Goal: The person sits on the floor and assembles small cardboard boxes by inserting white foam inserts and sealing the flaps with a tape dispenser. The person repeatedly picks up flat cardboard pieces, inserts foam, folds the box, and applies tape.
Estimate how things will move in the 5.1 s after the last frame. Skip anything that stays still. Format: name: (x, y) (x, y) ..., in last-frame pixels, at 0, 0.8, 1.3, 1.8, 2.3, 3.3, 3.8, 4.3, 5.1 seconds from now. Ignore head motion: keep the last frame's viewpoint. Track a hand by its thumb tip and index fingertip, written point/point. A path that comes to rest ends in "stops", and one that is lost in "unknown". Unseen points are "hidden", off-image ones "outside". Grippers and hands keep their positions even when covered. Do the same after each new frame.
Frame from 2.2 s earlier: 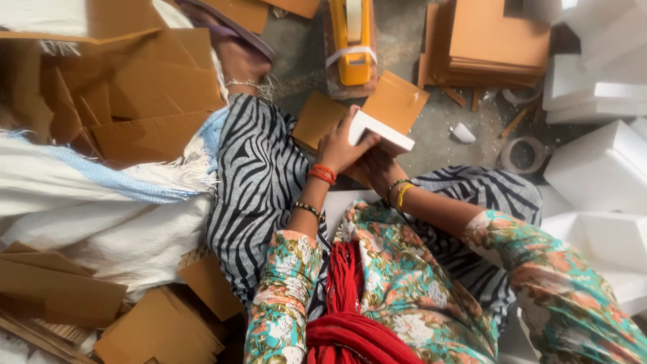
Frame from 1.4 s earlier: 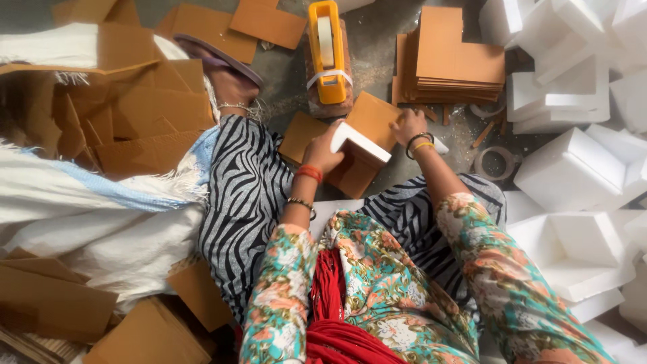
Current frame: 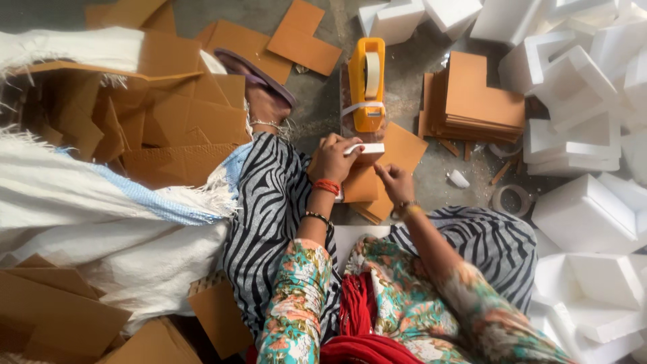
white foam corner piece: (364, 150) (374, 164) (355, 119) (365, 145) (368, 145) (375, 181) (361, 146) (364, 140) (368, 143)
brown cardboard liner: (360, 182) (366, 187) (352, 161) (359, 179) (361, 180) (372, 200) (357, 179) (359, 173) (363, 177)
brown cardboard cover sheet: (366, 144) (372, 156) hidden hidden hidden (369, 162) (365, 136) hidden hidden
left hand: (361, 147)/(359, 139) (356, 167)/(370, 155) (320, 164)/(321, 147) (360, 154)/(362, 137) (357, 152)/(364, 135) (357, 175)/(376, 167) (357, 154)/(353, 134) (356, 151)/(359, 133) (354, 154)/(362, 134)
right hand: (376, 160)/(385, 172) (377, 152)/(374, 152) (379, 154)/(386, 136) (377, 121)/(376, 114) (372, 162)/(377, 174) (389, 149)/(385, 154) (373, 158)/(373, 140) (372, 111)/(375, 118) (368, 122)/(365, 123)

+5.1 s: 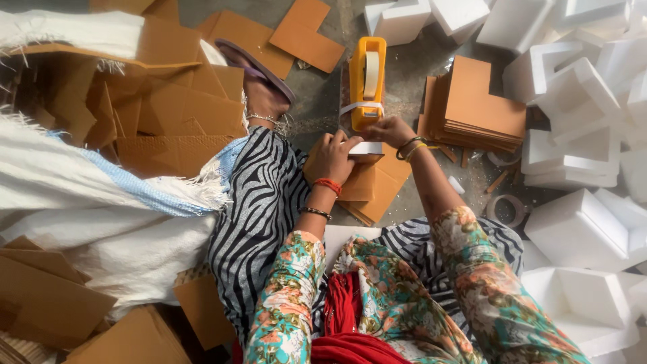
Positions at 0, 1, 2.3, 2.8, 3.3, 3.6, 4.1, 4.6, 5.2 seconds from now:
white foam corner piece: (366, 149) (342, 172) (362, 163) (390, 235) hidden hidden hidden hidden hidden
brown cardboard cover sheet: hidden (371, 187) (388, 185) (419, 271) hidden hidden hidden hidden hidden
white foam corner piece: (571, 154) (571, 154) (571, 154) (571, 154) (571, 154) (571, 154) (568, 156) (395, 175) (377, 194)
left hand: (351, 159)/(361, 140) (353, 170)/(348, 155) (377, 177)/(371, 151) (384, 284)/(395, 233) (347, 195)/(349, 189) (356, 201)/(358, 198) (348, 192)/(345, 189) (340, 188)/(322, 163) (364, 189)/(363, 158)
right hand: (368, 129)/(365, 130) (387, 120)/(386, 119) (389, 122)/(382, 132) (404, 204)/(394, 192) outside (608, 183)/(623, 167) (581, 176)/(568, 172) (428, 187)/(448, 183) (412, 173)/(425, 157)

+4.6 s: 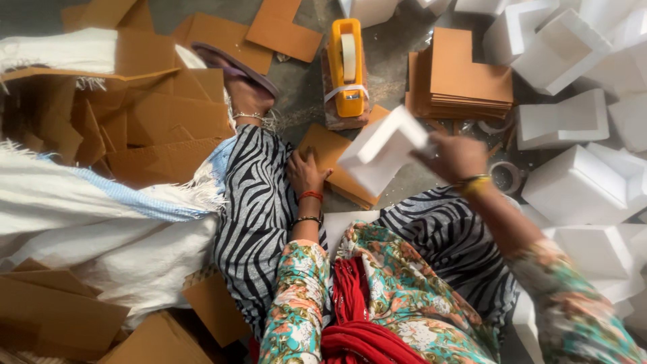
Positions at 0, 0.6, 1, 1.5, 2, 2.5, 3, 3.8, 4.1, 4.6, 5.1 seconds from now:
white foam corner piece: (384, 150) (370, 171) (370, 164) (366, 163) (357, 141) (362, 139) (376, 145) (363, 166) (356, 158) (346, 142) (351, 139)
L-shaped brown cardboard liner: (463, 73) (463, 73) (458, 75) (455, 87) (367, 165) (379, 165) (376, 175) (364, 190) (364, 183) (353, 175) (354, 171)
brown cardboard cover sheet: (332, 154) (332, 154) (332, 154) (332, 154) (332, 154) (332, 154) (332, 154) (408, 133) (386, 153) (339, 143) hidden
left hand: (331, 170)/(310, 148) (354, 168)/(349, 137) (353, 162)/(348, 133) (351, 161)/(346, 132) (341, 178)/(336, 167) (340, 190)/(337, 187) (357, 149)/(357, 131) (346, 180)/(345, 143) (346, 175)/(335, 138) (345, 149)/(336, 138) (349, 143)/(341, 132)
right hand: (416, 157)/(435, 150) (400, 146)/(411, 127) (416, 109)/(445, 68) (452, 94)/(452, 83) (384, 183)/(365, 166) (391, 191)/(364, 175) (377, 199)/(363, 173) (436, 100)/(427, 104) (386, 136)/(383, 140) (361, 110)/(362, 116) (372, 129)/(375, 140)

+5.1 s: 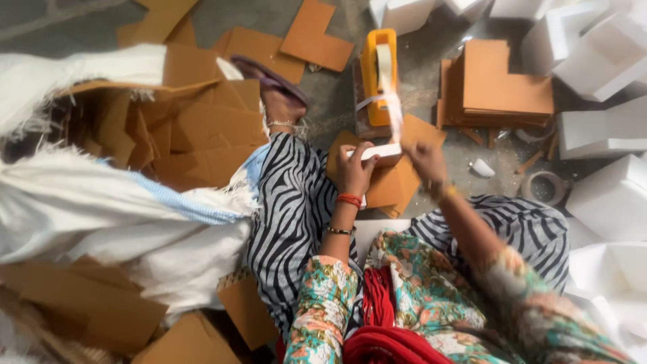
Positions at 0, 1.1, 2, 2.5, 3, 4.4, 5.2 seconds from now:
white foam corner piece: (379, 152) (404, 182) (377, 150) (380, 150) (381, 145) stops
L-shaped brown cardboard liner: (382, 184) (393, 198) (371, 184) (374, 184) (378, 179) stops
left hand: (378, 156)/(371, 145) (379, 179)/(397, 168) (374, 159)/(375, 142) (370, 158)/(377, 140) (367, 150)/(382, 136) (375, 151)/(375, 139) (366, 150)/(380, 135)
right hand: (401, 142)/(404, 153) (411, 156)/(406, 150) (387, 97)/(389, 100) (387, 161)/(394, 168) (384, 121)/(384, 124) (391, 100)/(396, 108) (388, 123)/(382, 123)

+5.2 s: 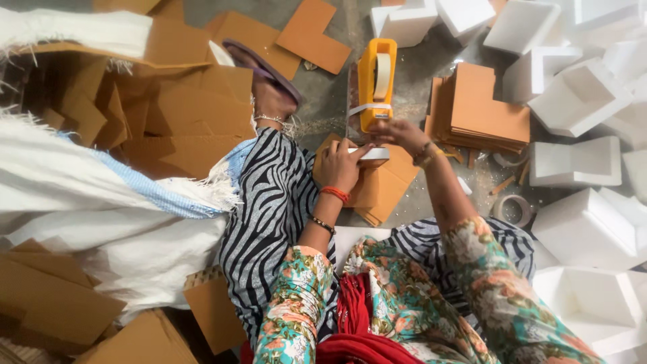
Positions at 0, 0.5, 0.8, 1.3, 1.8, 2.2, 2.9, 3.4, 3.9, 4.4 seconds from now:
white foam corner piece: (372, 154) (390, 187) (417, 157) (346, 163) (363, 164) (362, 165) (406, 197) hidden hidden hidden
L-shaped brown cardboard liner: (365, 187) (378, 204) (410, 193) hidden hidden hidden hidden hidden hidden hidden
brown cardboard cover sheet: hidden (376, 164) (376, 171) (376, 182) (385, 185) (387, 186) (422, 232) hidden hidden hidden
white foam corner piece: (575, 165) (575, 165) (575, 165) (575, 165) (575, 165) (575, 165) (575, 165) (575, 165) (578, 168) (516, 167)
left hand: (356, 158)/(373, 145) (378, 186)/(396, 182) (385, 178)/(374, 153) (357, 163)/(352, 150) (371, 160)/(367, 151) (380, 172)/(368, 151) (405, 251)/(426, 215) (375, 220)/(374, 202) (368, 225)/(368, 208) (340, 175)/(331, 162)
right hand: (380, 134)/(374, 133) (398, 172)/(392, 159) (417, 154)/(416, 136) (388, 102)/(390, 103) (382, 168)/(395, 155) (379, 123)/(384, 127) (410, 183)/(402, 168) (554, 121)/(550, 106) (571, 201)/(564, 192) (523, 163)/(519, 149)

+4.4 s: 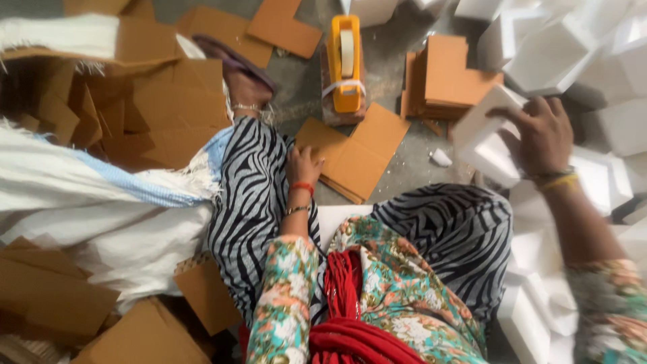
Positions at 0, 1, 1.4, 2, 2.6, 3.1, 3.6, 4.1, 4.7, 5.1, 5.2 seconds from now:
white foam corner piece: (495, 136) (375, 174) (370, 169) (365, 169) (361, 147) (366, 144) (369, 151) (370, 151) (355, 143) (364, 163) (363, 162)
L-shaped brown cardboard liner: (455, 78) (455, 78) (461, 80) (452, 101) (369, 164) (376, 168) (369, 170) (372, 168) (367, 179) (366, 184) (364, 184)
brown cardboard cover sheet: (354, 154) (354, 154) (354, 154) (354, 154) (354, 154) (354, 154) (354, 154) (354, 154) (354, 154) (387, 129) (381, 130)
left hand: (324, 163)/(314, 150) (361, 153)/(351, 134) (358, 166)/(355, 130) (352, 168)/(351, 132) (352, 165)/(350, 137) (354, 155)/(354, 131) (357, 161)/(356, 127) (353, 158)/(356, 124) (355, 157)/(354, 126) (345, 170)/(348, 137) (341, 172)/(340, 139)
right hand: (499, 132)/(493, 118) (396, 170)/(402, 153) (418, 109)/(444, 72) (436, 119)/(430, 100) (381, 194)/(364, 174) (372, 203)/(357, 187) (369, 206)/(349, 183) (366, 186)/(357, 182) (358, 143)/(359, 118) (411, 118)/(414, 119) (400, 125)/(399, 127)

